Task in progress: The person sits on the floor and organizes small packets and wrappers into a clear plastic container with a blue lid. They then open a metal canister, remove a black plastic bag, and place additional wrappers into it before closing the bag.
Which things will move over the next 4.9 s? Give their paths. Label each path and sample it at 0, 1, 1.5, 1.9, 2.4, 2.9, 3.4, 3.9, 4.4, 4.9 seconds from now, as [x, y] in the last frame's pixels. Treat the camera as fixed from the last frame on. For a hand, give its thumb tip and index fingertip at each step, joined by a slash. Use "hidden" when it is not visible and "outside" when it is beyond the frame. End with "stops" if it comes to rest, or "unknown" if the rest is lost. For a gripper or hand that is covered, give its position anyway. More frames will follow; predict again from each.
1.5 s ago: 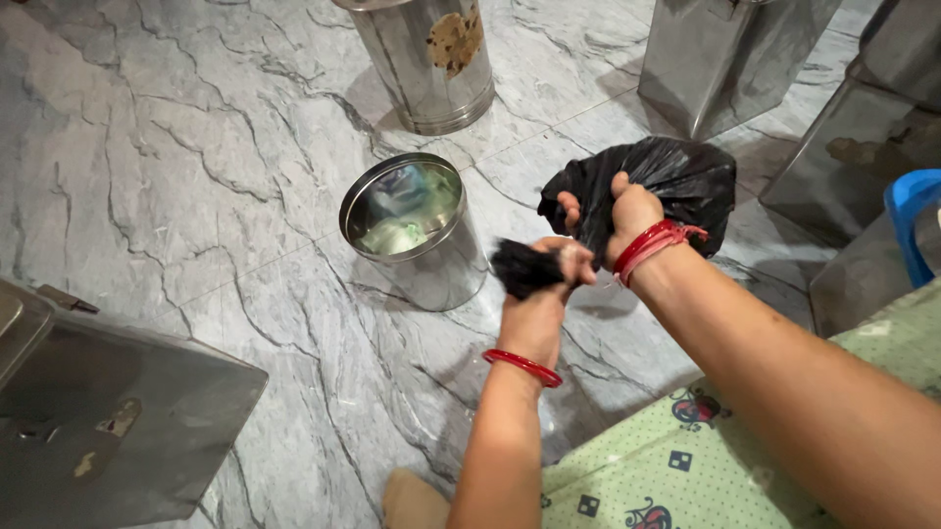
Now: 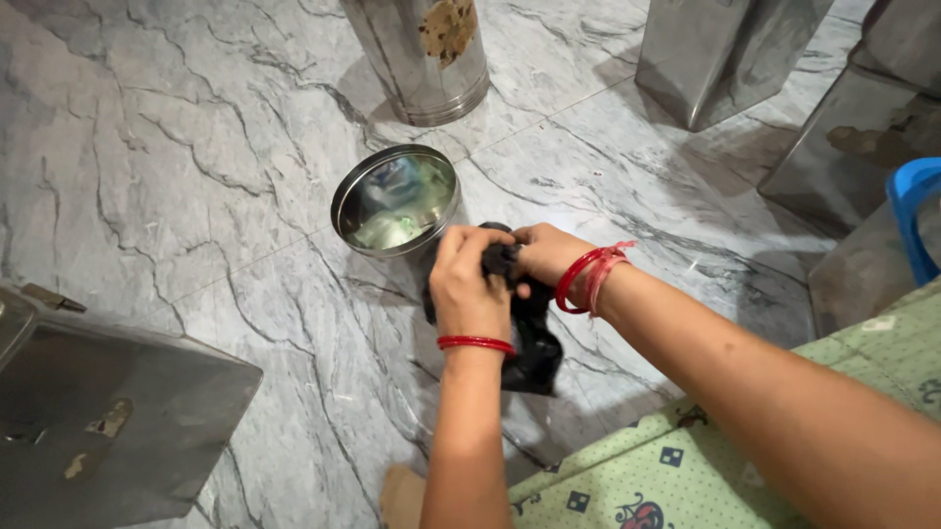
black plastic bag: [518, 323] [494, 226] [514, 238] [509, 261] [510, 295] [516, 319] [512, 329] [513, 333] [440, 280] [392, 211]
left hand: [491, 264]/[502, 237] [464, 254]/[415, 234] [469, 265]/[454, 237] [482, 264]/[458, 246] [481, 270]/[476, 247] [494, 266]/[473, 227] [493, 269]/[471, 237] [476, 261]/[459, 240] [387, 254]/[395, 239] [347, 222]/[365, 199]
right hand: [504, 268]/[492, 256] [512, 176]/[486, 190] [447, 251]/[462, 200] [441, 280]/[455, 220] [451, 288]/[474, 235] [478, 245]/[470, 198] [465, 268]/[440, 227] [454, 281]/[424, 241] [465, 278]/[490, 210] [472, 207]/[491, 195]

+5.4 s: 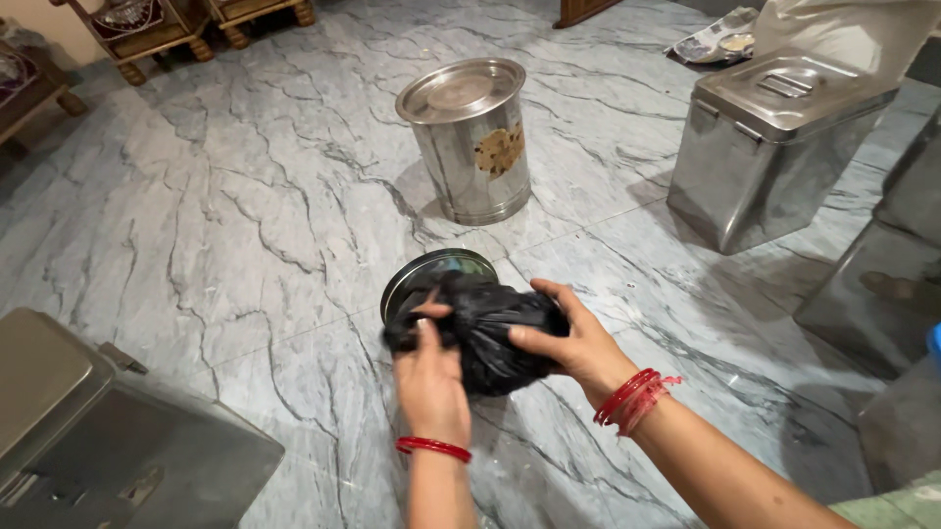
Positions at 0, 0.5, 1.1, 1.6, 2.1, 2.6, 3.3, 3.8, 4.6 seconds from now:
black plastic bag: [485, 334] [534, 290] [612, 338] [673, 398] stops
small open steel canister: [435, 279] [435, 279] [435, 279] [469, 344] [539, 391] [577, 424] [572, 430] [560, 426] [544, 429]
blue and white wrappers: hidden hidden hidden [479, 375] [530, 421] [554, 436] [554, 448] [554, 472] [547, 464]
left hand: [421, 318]/[443, 309] [532, 327]/[517, 291] [492, 370]/[449, 332] [491, 382]/[469, 379] [517, 438]/[495, 440] [539, 478]/[514, 471] [498, 434]/[474, 387] [493, 425]/[485, 385] [488, 427]/[482, 387]
right hand: [521, 331]/[532, 290] [606, 299]/[619, 278] [656, 343]/[676, 336] [662, 341]/[692, 314] [584, 345]/[594, 340] [587, 341]/[589, 338] [599, 352]/[597, 346] [523, 420]/[521, 410] [552, 482]/[552, 464]

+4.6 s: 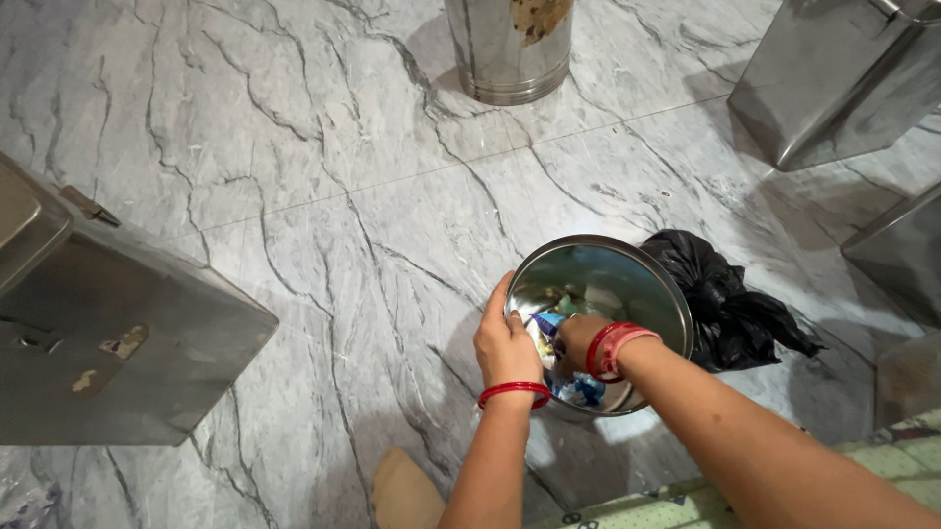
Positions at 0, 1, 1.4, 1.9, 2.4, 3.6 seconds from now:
black plastic bag: [718, 306] [718, 306] [718, 306] [718, 306] [718, 306] [697, 165]
small open steel canister: [597, 326] [632, 338] [601, 318] [562, 305] [571, 302] [572, 299]
blue and white wrappers: [563, 357] [750, 200] [664, 268] [527, 313] [533, 323] [533, 323]
left hand: [510, 315]/[508, 271] [536, 299]/[559, 247] [512, 291]/[523, 244] [479, 294]/[480, 253] [488, 287]/[492, 248] [486, 284]/[491, 245]
right hand: [566, 376]/[567, 358] [770, 116]/[765, 105] [653, 203]/[651, 196] [541, 305]/[524, 284] [666, 218]/[700, 182] [731, 121]/[748, 99]

